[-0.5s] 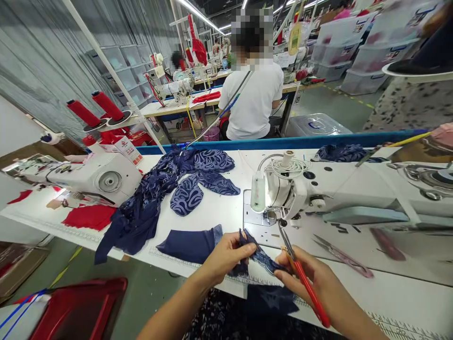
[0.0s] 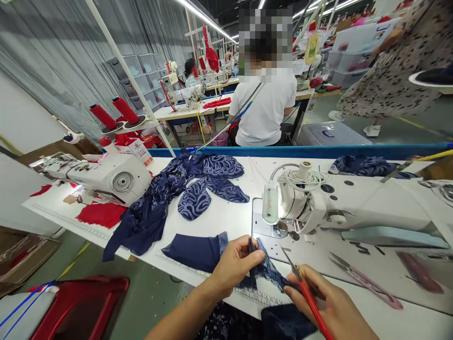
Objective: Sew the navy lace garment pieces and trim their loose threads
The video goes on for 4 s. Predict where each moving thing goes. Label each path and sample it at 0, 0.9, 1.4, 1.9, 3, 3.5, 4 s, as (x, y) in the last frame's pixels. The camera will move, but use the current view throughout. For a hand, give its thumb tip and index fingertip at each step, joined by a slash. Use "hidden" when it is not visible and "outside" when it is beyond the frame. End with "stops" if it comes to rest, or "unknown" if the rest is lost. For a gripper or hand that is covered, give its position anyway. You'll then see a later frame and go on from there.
scissors with red and yellow handles: (300, 278) (294, 279) (307, 285) (303, 290) (348, 322) (329, 284) (322, 305)
long navy lace garment band: (258, 261) (270, 261) (269, 264) (276, 269) (285, 277) (263, 269) (250, 260)
left hand: (270, 250)/(263, 256) (276, 246)/(277, 252) (272, 248)/(273, 253) (281, 255)/(280, 256) (298, 303)/(299, 299) (287, 275)/(279, 282) (278, 274)/(267, 273)
right hand: (285, 281)/(297, 288) (281, 279)/(304, 296) (291, 289)/(315, 306) (285, 293)/(314, 313) (307, 291)/(316, 296) (296, 274)/(300, 279) (315, 322)/(327, 316)

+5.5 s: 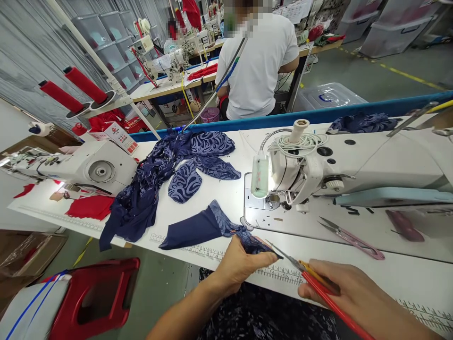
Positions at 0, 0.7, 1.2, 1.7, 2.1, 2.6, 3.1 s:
scissors with red and yellow handles: (306, 274) (311, 265) (316, 258) (320, 258) (329, 255) (338, 259) (330, 267)
long navy lace garment band: (248, 240) (243, 234) (251, 237) (264, 245) (268, 250) (277, 254) (255, 238)
left hand: (281, 255)/(274, 254) (256, 226)/(260, 226) (267, 231)/(273, 233) (279, 243)/(282, 229) (284, 249)/(289, 237) (290, 249)/(298, 238) (258, 228)/(265, 223)

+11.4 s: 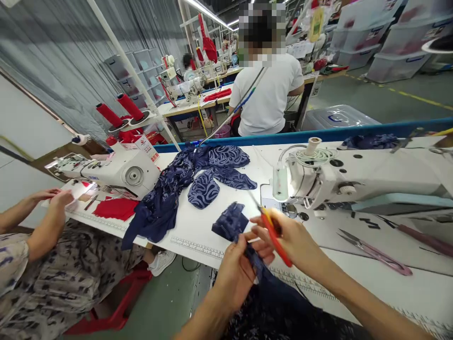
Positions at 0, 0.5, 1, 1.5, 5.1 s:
scissors with red and yellow handles: (268, 221) (292, 254) (301, 261) (314, 279) outside
long navy lace garment band: (248, 246) (254, 240) (263, 245) (268, 247) (247, 242)
left hand: (247, 234)/(261, 237) (260, 242)/(243, 215) (265, 242)/(241, 214) (274, 240)/(253, 218) (247, 238)/(243, 239)
right hand: (254, 230)/(263, 232) (280, 258)/(298, 266) (293, 266)/(310, 270) (311, 284)/(322, 282) (349, 275)/(325, 250)

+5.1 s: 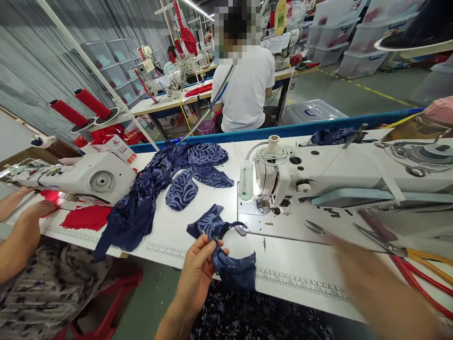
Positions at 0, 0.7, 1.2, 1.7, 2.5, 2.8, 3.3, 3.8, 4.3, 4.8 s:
long navy lace garment band: (218, 244) (244, 238) (269, 234) (271, 244) (268, 238) (269, 236) (271, 240) (271, 238) (274, 239) (243, 250)
left hand: (217, 240)/(215, 241) (204, 212)/(211, 205) (187, 216)/(188, 216) (244, 254)/(245, 238) (285, 286)/(274, 244) (277, 279)/(271, 238) (280, 284)/(274, 243) (279, 281)/(274, 241) (278, 279)/(276, 244) (210, 236)/(210, 224)
right hand: (311, 263)/(292, 241) (258, 266)/(253, 280) unknown

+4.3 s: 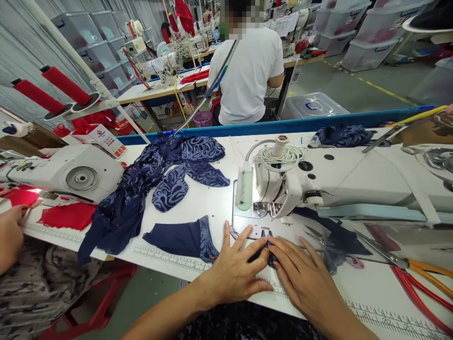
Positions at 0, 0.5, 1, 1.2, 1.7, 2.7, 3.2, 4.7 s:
long navy lace garment band: (268, 246) (238, 256) (245, 259) (240, 258) (235, 258) (247, 261) (282, 264) (229, 220)
left hand: (271, 289)/(270, 251) (200, 242)/(200, 228) (226, 252)/(223, 226) (224, 251)/(221, 229) (222, 251)/(219, 229) (222, 253)/(219, 231) (258, 249)/(256, 224) (175, 187)/(171, 186)
right hand: (277, 261)/(263, 243) (255, 268)/(241, 255) (239, 236)/(233, 235) (231, 231)/(235, 239) (225, 237)/(226, 243) (237, 231)/(240, 238) (305, 263)/(297, 255) unknown

